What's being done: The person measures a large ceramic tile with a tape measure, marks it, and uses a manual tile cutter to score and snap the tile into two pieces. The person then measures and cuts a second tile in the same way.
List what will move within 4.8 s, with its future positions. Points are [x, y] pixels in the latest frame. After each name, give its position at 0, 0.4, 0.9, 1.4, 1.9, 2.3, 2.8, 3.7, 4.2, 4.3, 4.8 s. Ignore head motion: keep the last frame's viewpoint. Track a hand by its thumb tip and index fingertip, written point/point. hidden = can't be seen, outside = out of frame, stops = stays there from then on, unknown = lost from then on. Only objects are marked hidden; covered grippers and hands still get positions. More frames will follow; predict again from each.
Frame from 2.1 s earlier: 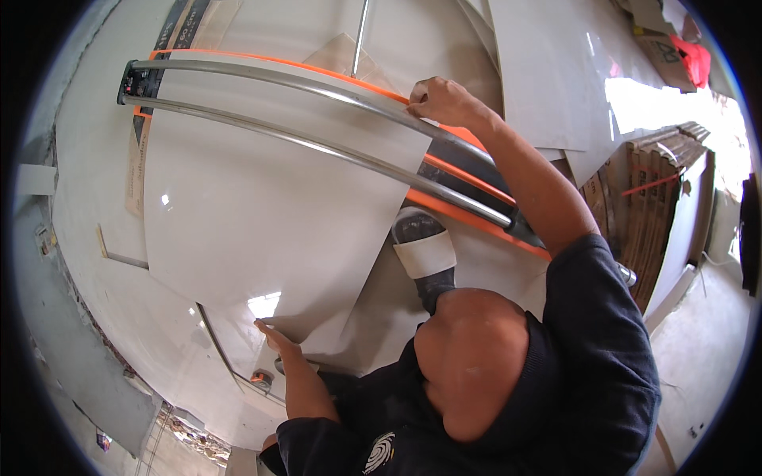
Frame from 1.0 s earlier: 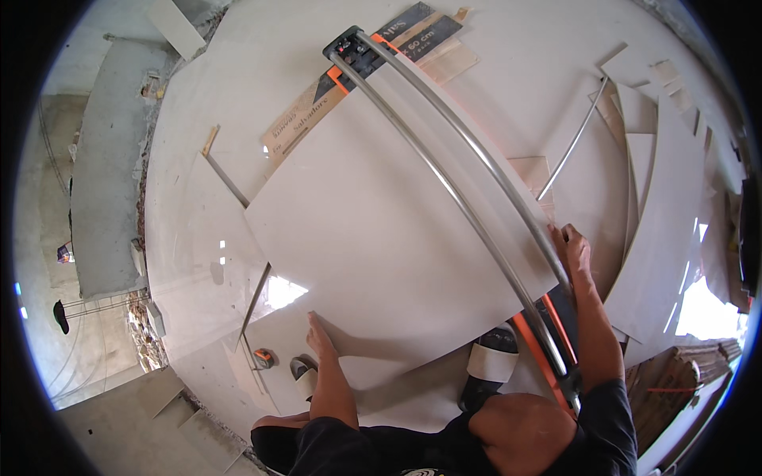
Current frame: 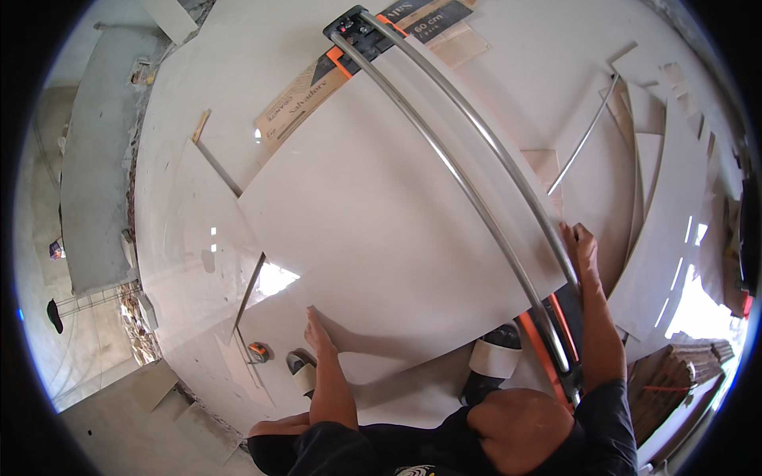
large glossy beige tile: [383, 212] [384, 209] [415, 225] [418, 233] [416, 231] [419, 224] [406, 213] [409, 253] stops
grey tile cutter lever handle: [575, 387] [575, 387] [575, 387] [575, 387] [575, 387] [575, 387] [575, 387] [598, 364] [595, 346] [593, 341] [593, 336]
left hand: [309, 309]/[317, 311] [307, 307]/[316, 310] [297, 306]/[308, 310] [298, 303]/[305, 309] [294, 303]/[302, 307] [295, 304]/[304, 315] [293, 299]/[304, 310] [519, 345]/[516, 333] [535, 316]/[528, 301] stops
right hand: [562, 226]/[573, 240] [561, 223]/[573, 239] [566, 236]/[571, 244] [572, 250]/[574, 250] [571, 249]/[574, 249] [570, 250]/[573, 252] [619, 319]/[621, 305] [602, 430]/[616, 416] [601, 421]/[617, 398] [599, 418]/[615, 396] [598, 412]/[614, 391]

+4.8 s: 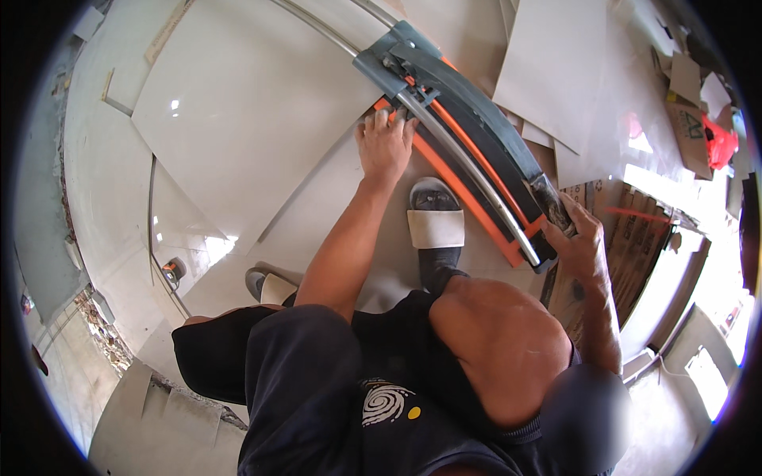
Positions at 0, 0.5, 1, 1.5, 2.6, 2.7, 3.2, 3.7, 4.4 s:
grey tile cutter lever handle: [491, 119] [487, 121] [487, 122] [475, 119] [408, 43] [409, 44] [434, 68] [427, 61] [364, 5]
left hand: [413, 122]/[401, 114] [413, 122]/[400, 113] [411, 124]/[396, 113] [243, 172]/[222, 187] [226, 201]/[216, 226] [226, 201]/[215, 226] [226, 200]/[214, 224] [226, 200]/[215, 224] [227, 200]/[223, 226]
right hand: [548, 226]/[557, 193] [538, 223]/[548, 192] [534, 220]/[543, 192] [531, 218]/[540, 191] [481, 145]/[487, 118] [481, 146]/[488, 119] [503, 175]/[511, 150] [496, 167]/[504, 140] [428, 82]/[439, 62]

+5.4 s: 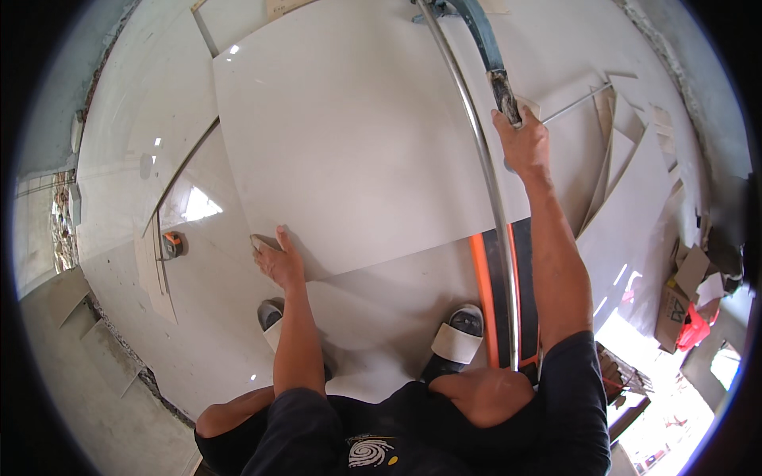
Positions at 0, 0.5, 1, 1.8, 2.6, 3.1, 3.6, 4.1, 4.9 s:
grey tile cutter lever handle: [486, 42] [484, 29] [475, 2] [559, 170] [544, 205] [536, 188] [551, 124] outside outside
left hand: [279, 228]/[251, 238] [280, 228]/[250, 239] [280, 228]/[251, 239] [323, 207]/[287, 197] [468, 176]/[461, 163] [460, 154]/[453, 141] [295, 169]/[262, 157] [259, 212]/[252, 224] [262, 210]/[259, 230]
right hand: [497, 113]/[515, 109] [497, 92]/[517, 85] [489, 46]/[506, 54] [573, 272]/[585, 243] [549, 313]/[566, 287] [540, 284]/[558, 260] [580, 220]/[587, 193] [523, 23]/[522, 28] [497, 12]/[510, 30]

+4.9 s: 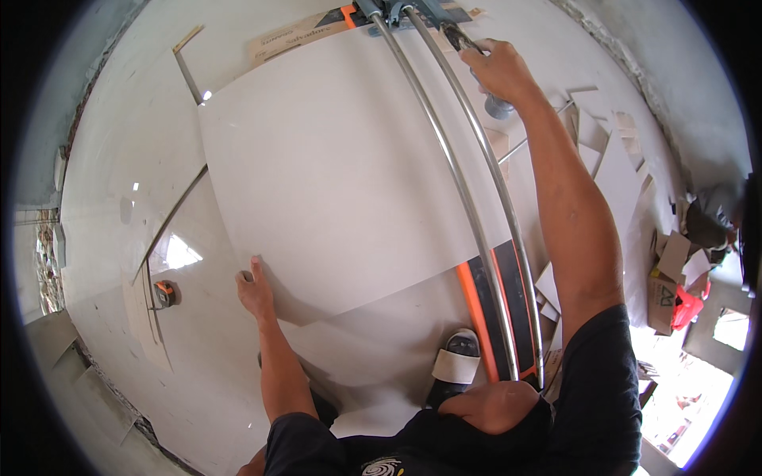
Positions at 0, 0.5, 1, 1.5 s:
grey tile cutter lever handle: [441, 21] [441, 24] [454, 34] [459, 38]
right hand: [467, 55]/[478, 70] [457, 47]/[478, 39] [460, 13]/outside [450, 22]/[490, 6]

